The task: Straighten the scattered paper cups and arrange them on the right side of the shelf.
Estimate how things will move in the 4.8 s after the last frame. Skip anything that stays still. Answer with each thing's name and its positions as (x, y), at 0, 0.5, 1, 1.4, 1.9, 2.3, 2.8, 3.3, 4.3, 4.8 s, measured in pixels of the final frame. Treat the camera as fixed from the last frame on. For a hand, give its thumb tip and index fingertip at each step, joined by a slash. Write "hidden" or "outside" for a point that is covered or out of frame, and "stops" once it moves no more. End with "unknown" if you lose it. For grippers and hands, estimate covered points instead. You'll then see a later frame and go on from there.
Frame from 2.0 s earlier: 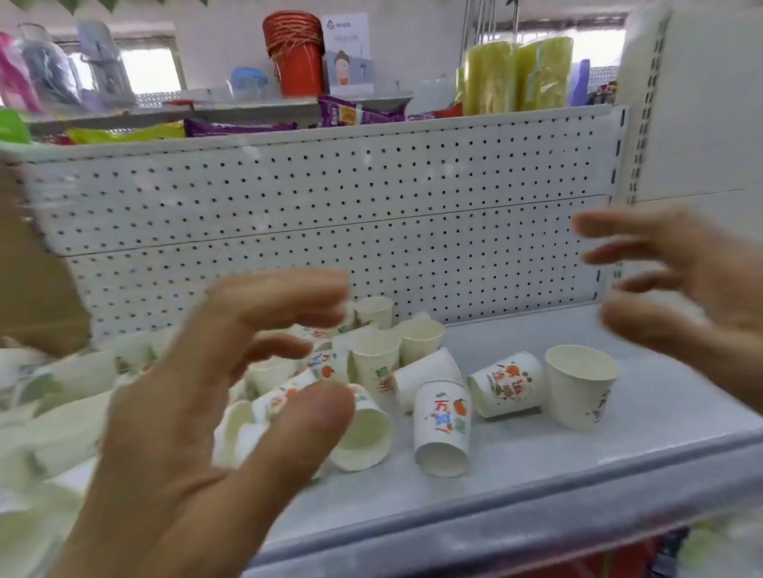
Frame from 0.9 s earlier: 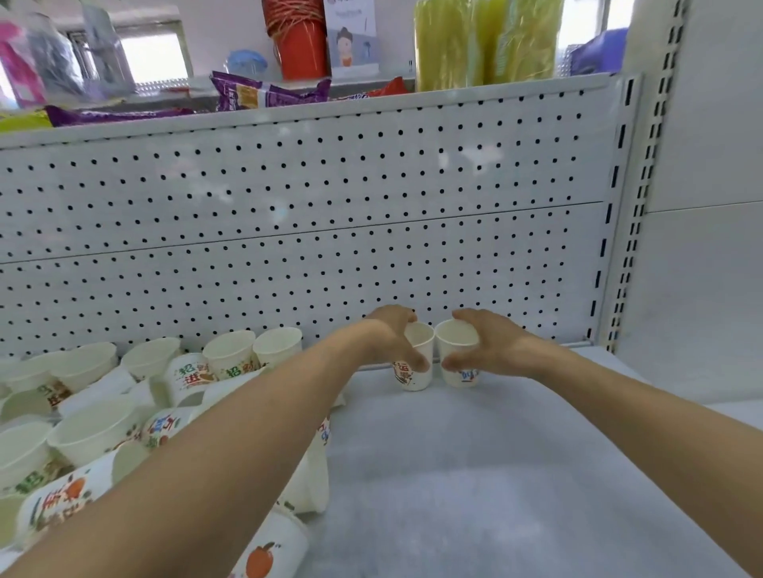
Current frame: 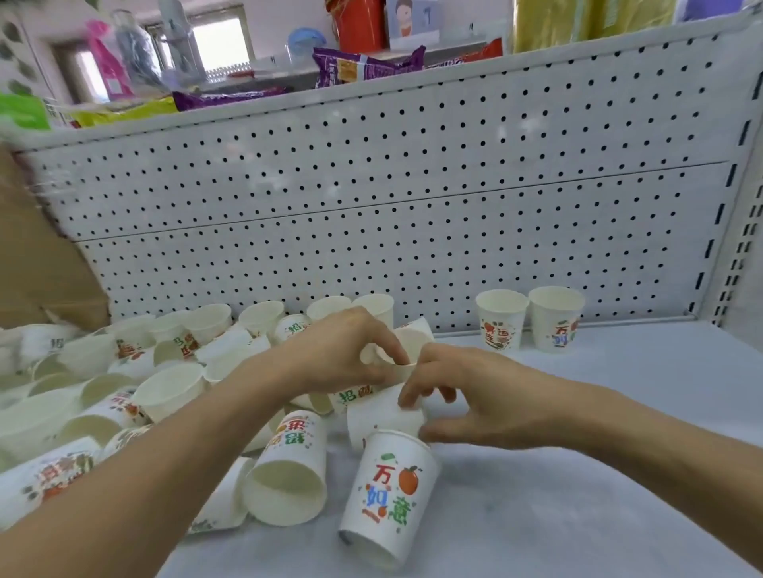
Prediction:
white printed paper cup: (403, 352) (461, 368) (505, 356) (502, 361) (498, 354) stops
white printed paper cup: (384, 414) (561, 362) (572, 361) (567, 362) stops
white printed paper cup: (389, 497) (389, 497) (389, 497) (389, 497) (389, 497) (389, 497) (395, 505) (577, 418) (596, 429) (596, 429)
white printed paper cup: hidden hidden hidden hidden (412, 382) (412, 382) (421, 381) (468, 392) (516, 419) (516, 419)
white printed paper cup: (352, 396) (352, 396) (352, 396) (352, 396) (352, 396) (352, 396) (352, 396) (352, 396) (352, 396) (424, 335)
left hand: (398, 372)/(411, 360) (459, 347)/(468, 346) (481, 352)/(496, 356) (535, 345)/(488, 297) (472, 335)/(449, 299) (428, 382)/(431, 322) (451, 386)/(447, 335) (490, 390)/(473, 337) (312, 337)/(324, 314) (361, 377)/(355, 340)
right hand: (414, 426)/(394, 402) (575, 341)/(547, 330) (607, 347)/(582, 352) (534, 347)/(577, 296) (528, 360)/(534, 336) (343, 458)/(397, 395) (369, 483)/(398, 468) (566, 433)/(556, 346) (368, 359)/(353, 334) (430, 321)/(437, 323)

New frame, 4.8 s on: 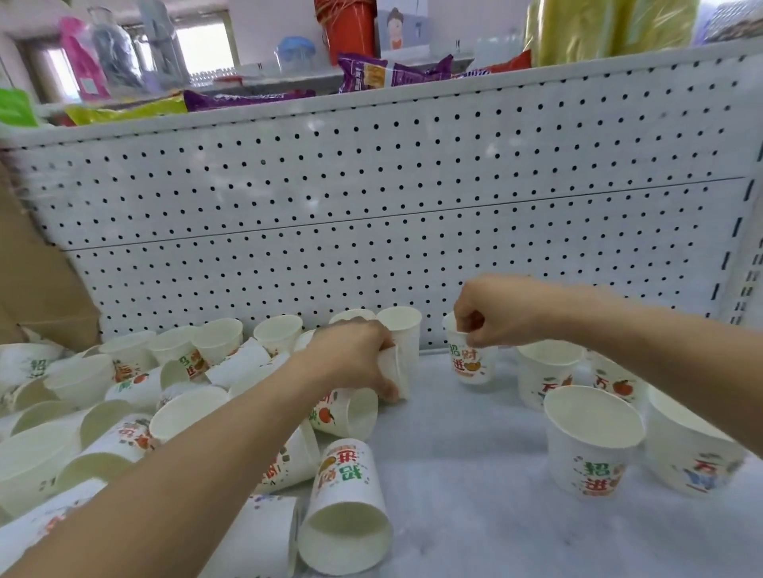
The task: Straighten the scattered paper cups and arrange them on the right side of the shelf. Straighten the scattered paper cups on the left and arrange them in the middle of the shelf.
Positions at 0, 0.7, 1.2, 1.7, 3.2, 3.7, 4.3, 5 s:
white printed paper cup: (470, 352) hidden hidden (468, 326) stops
white printed paper cup: (387, 372) (448, 371) (459, 381) (484, 375) (483, 361) stops
white printed paper cup: (346, 411) (346, 411) (347, 410) (414, 376) (405, 371) stops
white printed paper cup: (345, 507) (345, 507) (345, 507) (345, 507) (435, 461) (470, 484) (485, 452) (485, 452)
white printed paper cup: (256, 539) (256, 539) (256, 539) (256, 539) (324, 508) (374, 489) (384, 460) (384, 460)
white printed paper cup: hidden hidden hidden hidden hidden hidden (90, 576) (172, 506)
white printed paper cup: hidden hidden hidden hidden hidden outside outside (206, 492)
left hand: (399, 397)/(386, 357) (449, 385)/(444, 359) (368, 380)/(375, 366) (387, 343)/(400, 335) (332, 543)/(350, 461) (398, 515)/(399, 413) (324, 522)/(276, 416) (198, 530)/(218, 433)
right hand: (473, 336)/(483, 339) (422, 359)/(424, 340) (472, 337)/(443, 344) (460, 332)/(454, 324) (428, 518)/(403, 405) (431, 516)/(405, 403) (411, 434)/(373, 368) (266, 497)/(255, 432)

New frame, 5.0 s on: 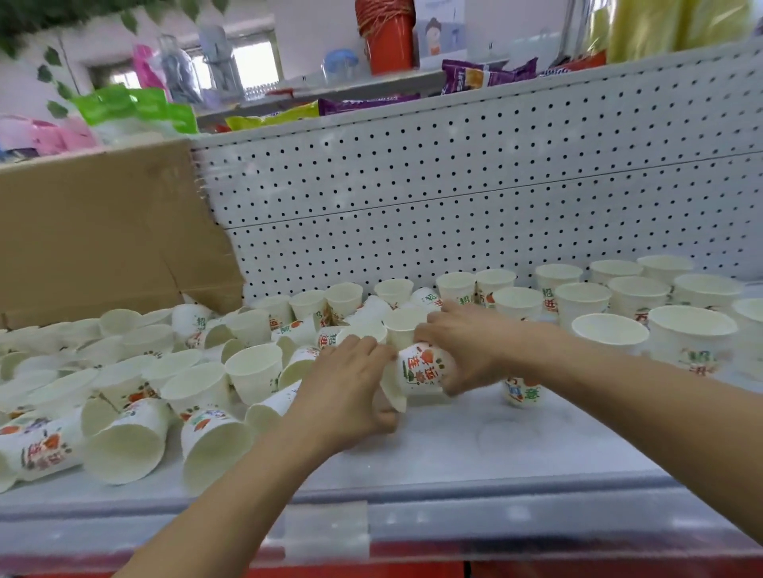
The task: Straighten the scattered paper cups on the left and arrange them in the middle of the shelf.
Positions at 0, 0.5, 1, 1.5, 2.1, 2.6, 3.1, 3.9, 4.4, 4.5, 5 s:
white printed paper cup: (387, 381) (486, 376) (562, 409) (558, 409) (575, 413) stops
white printed paper cup: (423, 364) (580, 333) (661, 396) (669, 394) (680, 402) (680, 402) (680, 402) (680, 402) (680, 402) hidden hidden
white printed paper cup: (455, 287) (455, 287) (455, 287) (455, 287) (455, 287) (442, 313) (462, 307) (454, 295) hidden hidden hidden
white printed paper cup: hidden hidden (422, 336) (422, 336) (422, 336) (406, 342) (430, 344) (462, 342) stops
white printed paper cup: hidden (369, 357) (369, 357) (369, 357) (369, 357) (369, 357) (369, 357) (369, 357) (369, 357) (369, 357) (386, 350)
left hand: (401, 402)/(401, 341) (497, 391)/(495, 323) (612, 442)/(589, 338) (628, 415)/(589, 326) (428, 334)/(428, 320) (409, 331)/(415, 326) (433, 337)/(442, 329) (412, 313)/(414, 317) (390, 280)/(398, 274) (371, 283)/(376, 279) (337, 341)/(336, 330)
right hand: (440, 386)/(420, 345) (566, 346)/(536, 299) (671, 427)/(609, 347) (690, 423)/(622, 351) (462, 278)/(458, 274) (412, 307)/(420, 298) (457, 299)/(473, 301) (464, 340)/(478, 337) (424, 304)/(433, 307) (406, 317)/(399, 306) (371, 357)/(358, 329)

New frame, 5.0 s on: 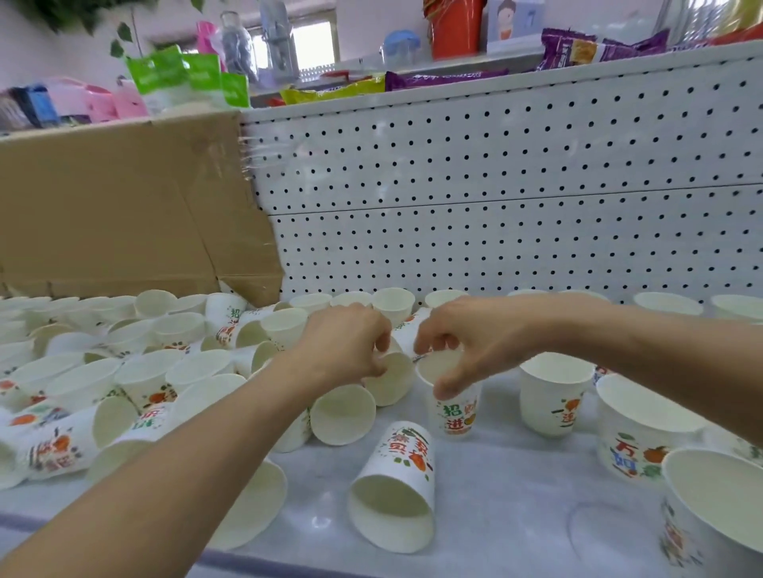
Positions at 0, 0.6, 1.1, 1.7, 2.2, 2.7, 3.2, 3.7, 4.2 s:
white printed paper cup: (411, 334) (419, 333) (408, 334) (428, 342) (422, 341) (420, 345) (416, 338) stops
white printed paper cup: (387, 375) (370, 362) (369, 356) (383, 353) (382, 354) (381, 362) stops
white printed paper cup: (396, 485) (396, 485) (396, 485) (396, 485) (396, 485) (396, 485) (396, 485) (330, 493) (501, 430)
white printed paper cup: (244, 501) (244, 501) (244, 501) (244, 501) (244, 501) (244, 501) (244, 501) (242, 499) (402, 470)
left hand: (385, 362)/(385, 348) (368, 324)/(369, 329) (368, 322)/(367, 327) (372, 312)/(370, 318) (370, 313)/(367, 317) (375, 326)/(374, 323) (379, 324)/(375, 317) (264, 487)/(269, 437) (391, 420)/(396, 437)
right hand: (431, 395)/(413, 353) (445, 313)/(449, 308) (420, 317)/(437, 309) (427, 313)/(437, 309) (420, 334)/(441, 335) (400, 326)/(422, 326) (395, 316)/(385, 304) (354, 506)/(283, 443) (510, 479)/(463, 373)

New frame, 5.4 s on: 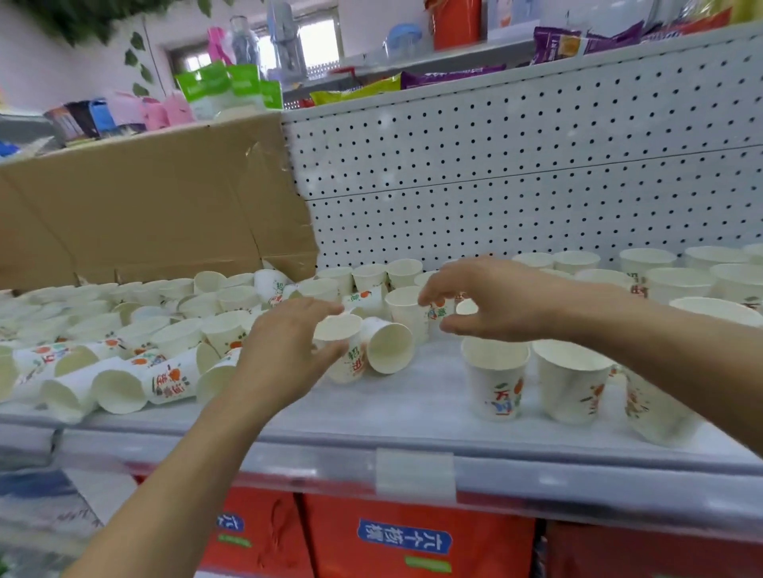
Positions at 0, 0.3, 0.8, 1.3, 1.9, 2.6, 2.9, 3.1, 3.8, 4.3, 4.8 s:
white printed paper cup: (408, 312) (408, 312) (408, 312) (408, 312) (431, 314) (418, 314) (418, 314) (418, 314) (418, 314) hidden hidden
white printed paper cup: (387, 344) (392, 350) (431, 369) (442, 384) stops
white printed paper cup: (341, 347) (341, 348) (353, 360) (369, 371) stops
white printed paper cup: hidden hidden (328, 300) (328, 300) (381, 306) (379, 295) (379, 295) (379, 295) (379, 295) hidden hidden
white printed paper cup: hidden hidden hidden (327, 329) (327, 329) (327, 329) (327, 329) (332, 331) (385, 324) stops
white printed paper cup: hidden hidden hidden (278, 360) (278, 360) (278, 360) (278, 360) (278, 360) (278, 360) (279, 359) (321, 344)
white printed paper cup: hidden hidden hidden (235, 385) (235, 385) (235, 385) (235, 385) (235, 385) (235, 385) (234, 386) (285, 368)
left hand: (348, 343)/(345, 311) (329, 337)/(339, 330) (363, 360)/(364, 315) (331, 291)/(338, 262) (391, 322)/(391, 283) (354, 257)/(348, 233) (326, 293)/(328, 288) (326, 288)/(332, 292) (285, 280)/(294, 268) (224, 376)/(231, 360) (266, 336)/(260, 355)
right hand: (437, 320)/(415, 301) (380, 328)/(371, 322) (416, 333)/(409, 339) (414, 300)/(403, 298) (438, 316)/(439, 317) (394, 272)/(390, 272) (361, 324)/(334, 312) (344, 305)/(337, 309) (346, 287)/(337, 289) (237, 347)/(255, 302) (286, 322)/(278, 296)

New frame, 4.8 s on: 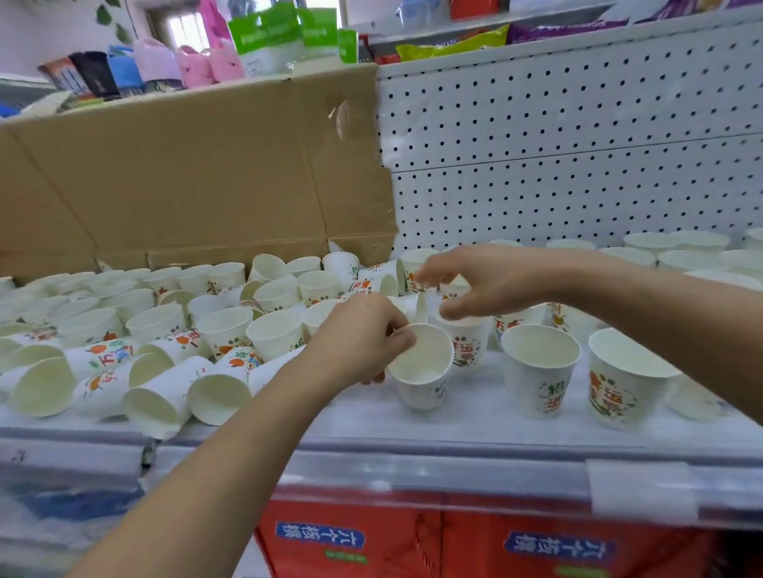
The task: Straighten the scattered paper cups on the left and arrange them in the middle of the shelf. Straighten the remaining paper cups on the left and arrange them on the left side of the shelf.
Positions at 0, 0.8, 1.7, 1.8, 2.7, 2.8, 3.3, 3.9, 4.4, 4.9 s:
white printed paper cup: (465, 336) (466, 315) stops
white printed paper cup: (421, 365) (454, 375) (460, 357) stops
white printed paper cup: hidden (383, 331) (389, 360) (389, 359) (394, 354) stops
white printed paper cup: hidden (406, 311) (415, 311) (421, 312) stops
white printed paper cup: hidden (373, 288) (373, 288) (373, 288) (381, 299) (384, 301) (337, 242) (322, 240) (372, 262) (392, 298)
white printed paper cup: hidden hidden hidden hidden hidden hidden (375, 284) (380, 278) (377, 273) (373, 267)
left hand: (409, 329)/(401, 351) (381, 329)/(389, 327) (394, 355)/(405, 351) (394, 358)/(405, 353) (387, 317)/(403, 272) (389, 318)/(407, 278) (349, 243)/(344, 210) (335, 240)/(323, 208) (388, 262)/(379, 233) (354, 275)/(349, 256)
right hand: (439, 312)/(413, 281) (427, 351)/(415, 321) (404, 283)/(397, 291) (403, 287)/(394, 296) (406, 264)/(404, 249) (395, 266)/(389, 250) (391, 301)/(368, 266) (394, 290)/(355, 257) (390, 235)/(372, 238) (365, 286)/(372, 259)

